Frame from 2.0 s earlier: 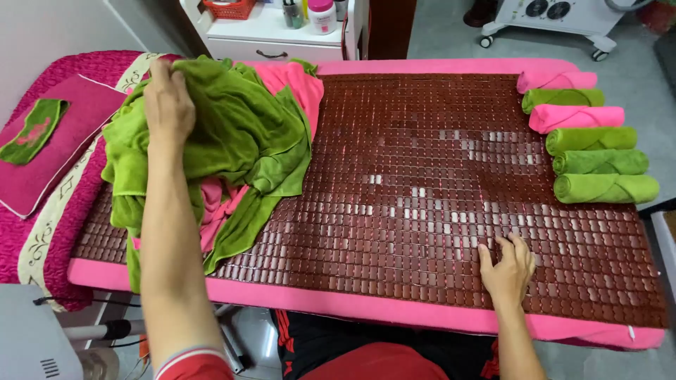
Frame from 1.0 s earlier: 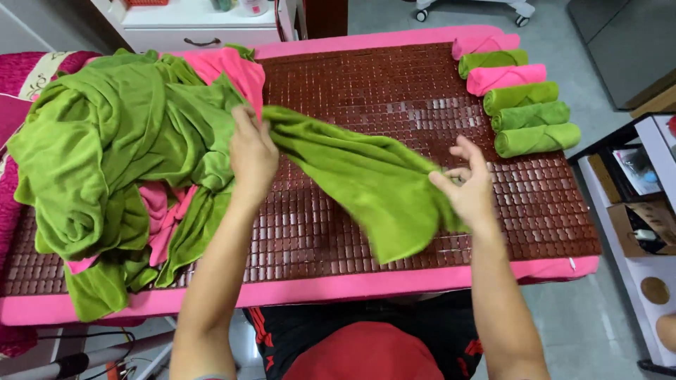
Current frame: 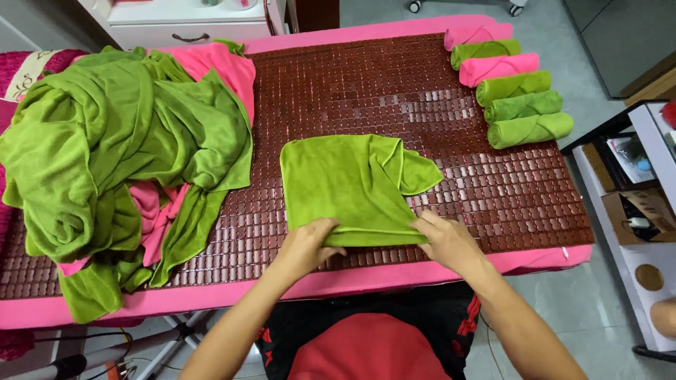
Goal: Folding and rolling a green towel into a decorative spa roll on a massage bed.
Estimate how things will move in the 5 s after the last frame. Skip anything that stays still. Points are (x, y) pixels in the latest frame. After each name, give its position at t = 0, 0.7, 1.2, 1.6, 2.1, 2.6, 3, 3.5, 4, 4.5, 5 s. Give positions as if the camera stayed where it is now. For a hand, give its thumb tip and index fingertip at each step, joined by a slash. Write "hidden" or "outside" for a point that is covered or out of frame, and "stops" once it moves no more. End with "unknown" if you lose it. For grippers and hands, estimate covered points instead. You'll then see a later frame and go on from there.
green towel: (351, 190) (393, 280) outside (350, 145) (358, 253) (380, 53) (379, 236) (377, 28) (351, 46) (350, 106) (355, 133)
left hand: (338, 251)/(339, 226) (287, 216)/(309, 217) (259, 21)/outside (295, 224)/(308, 224) (283, 161)/(291, 164) (243, 4)/outside (275, 361)/(269, 350) (268, 40)/(272, 38) (282, 99)/(293, 85) (290, 178)/(298, 176) (297, 236)/(296, 236)
right hand: (419, 240)/(415, 230) (484, 223)/(452, 226) outside (439, 217)/(430, 222) (448, 155)/(417, 158) unknown

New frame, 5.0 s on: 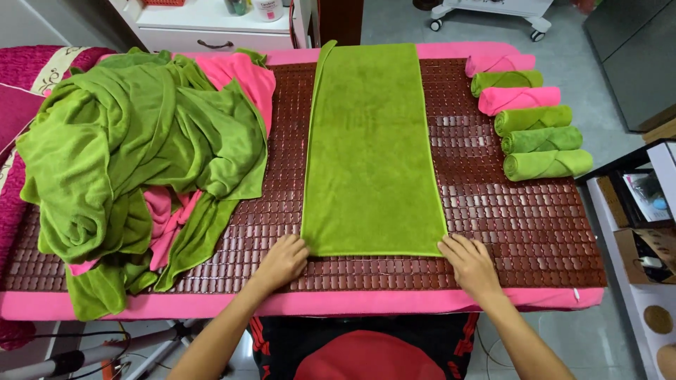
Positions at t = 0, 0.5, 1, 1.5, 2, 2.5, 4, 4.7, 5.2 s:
green towel: (372, 153) (369, 161) (369, 161) (369, 161) (369, 161) (369, 161) (370, 174) (361, 162) (358, 140)
left hand: (306, 256)/(305, 255) (344, 235)/(341, 240) (320, 211)/(299, 193) (327, 168)/(308, 152) (356, 145)/(334, 126) (367, 198)/(357, 172) (299, 301)/(299, 290) (297, 290)/(299, 285) (295, 284)/(295, 282)
right hand: (452, 255)/(438, 245) (418, 230)/(418, 233) (412, 200)/(429, 189) (406, 145)/(422, 131) (386, 126)/(398, 111) (374, 191)/(383, 168) (441, 304)/(439, 291) (437, 228)/(430, 227) (305, 151)/(307, 151)

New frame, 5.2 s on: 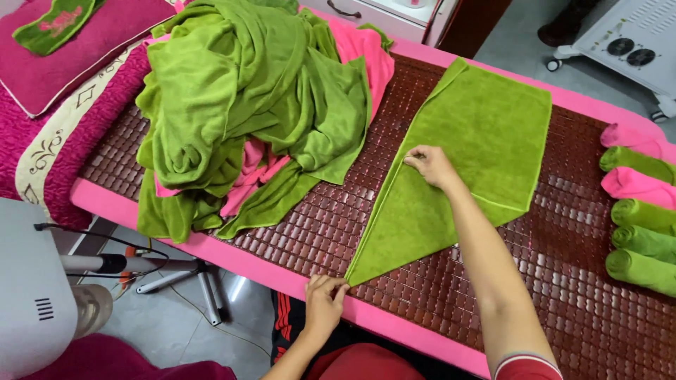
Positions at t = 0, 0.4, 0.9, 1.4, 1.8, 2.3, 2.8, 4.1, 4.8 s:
left hand: (347, 285)/(347, 284) (345, 283)/(346, 285) (344, 282)/(345, 284) (346, 278)/(342, 271) (404, 197)/(408, 180) (417, 197)/(415, 171) (425, 207)/(422, 174) (408, 199)/(413, 169) (402, 269)/(381, 231)
right hand: (404, 158)/(404, 158) (395, 157)/(397, 160) (401, 158)/(402, 161) (404, 156)/(409, 156) (502, 187)/(502, 185) (513, 205)/(510, 201) (489, 204)/(488, 194) (400, 191)/(413, 163) (399, 197)/(401, 174)

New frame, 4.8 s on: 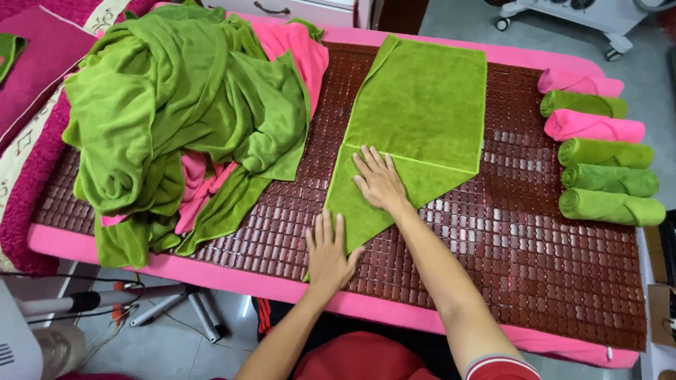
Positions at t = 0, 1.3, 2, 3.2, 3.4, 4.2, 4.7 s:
green towel: (407, 148) (407, 148) (404, 150) (390, 199) (392, 203) (385, 204) (392, 217)
left hand: (366, 248)/(340, 216) (358, 237)/(343, 210) (306, 284)/(308, 275) (222, 284)/(229, 274) (237, 279)/(238, 271) (413, 278)/(418, 269) (403, 300)/(402, 299)
right hand: (353, 179)/(352, 157) (449, 191)/(462, 172) (472, 180)/(464, 173) (440, 266)/(440, 266) (439, 258)/(439, 273) (510, 150)/(518, 151) (534, 189)/(531, 184)

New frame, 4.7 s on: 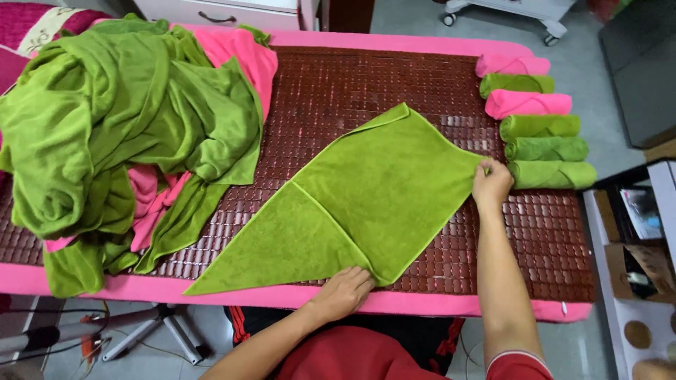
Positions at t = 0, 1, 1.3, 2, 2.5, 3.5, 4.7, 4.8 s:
green towel: (354, 209) (384, 236) (384, 236) (387, 238) (391, 242) (360, 220) (350, 213) (349, 213)
left hand: (371, 287)/(370, 287) (350, 247)/(323, 212) (350, 248)/(323, 212) (378, 327)/(376, 324) (385, 327)/(386, 322) (335, 216)/(337, 215) (323, 200)/(322, 202) (324, 202)/(320, 202)
right hand: (483, 168)/(480, 164) (396, 187)/(400, 172) (422, 160)/(432, 145) (539, 241)/(557, 246) (544, 241)/(546, 244) (491, 143)/(488, 137) (451, 138)/(451, 135) (452, 139)/(453, 134)

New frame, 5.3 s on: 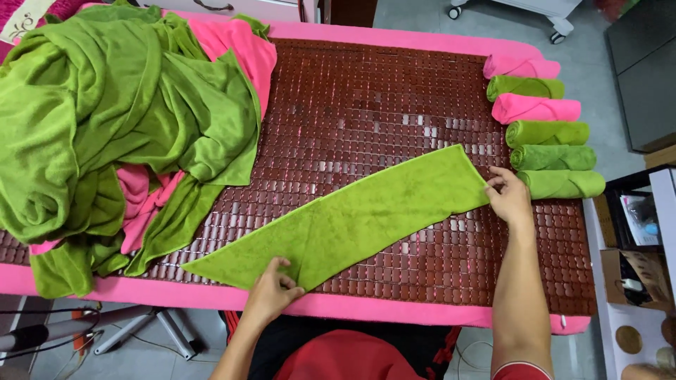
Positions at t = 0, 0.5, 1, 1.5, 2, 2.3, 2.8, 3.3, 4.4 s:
green towel: (349, 224) (350, 227) (348, 226) (341, 236) (354, 236) (354, 236) (354, 236) (354, 236) (359, 234)
left hand: (304, 290)/(292, 267) (296, 286)/(285, 283) (295, 287)/(283, 284) (280, 291)/(267, 293) (342, 251)/(337, 238) (378, 249)/(345, 209) (381, 257)/(345, 210) (380, 256)/(347, 210) (299, 283)/(292, 284)
right hand: (487, 189)/(490, 169) (490, 188)/(493, 173) (493, 187)/(492, 174) (492, 208)/(492, 192) (431, 218)/(430, 204) (386, 232)/(403, 210) (433, 192)/(450, 178) (418, 182)/(433, 165) (310, 258)/(308, 220)

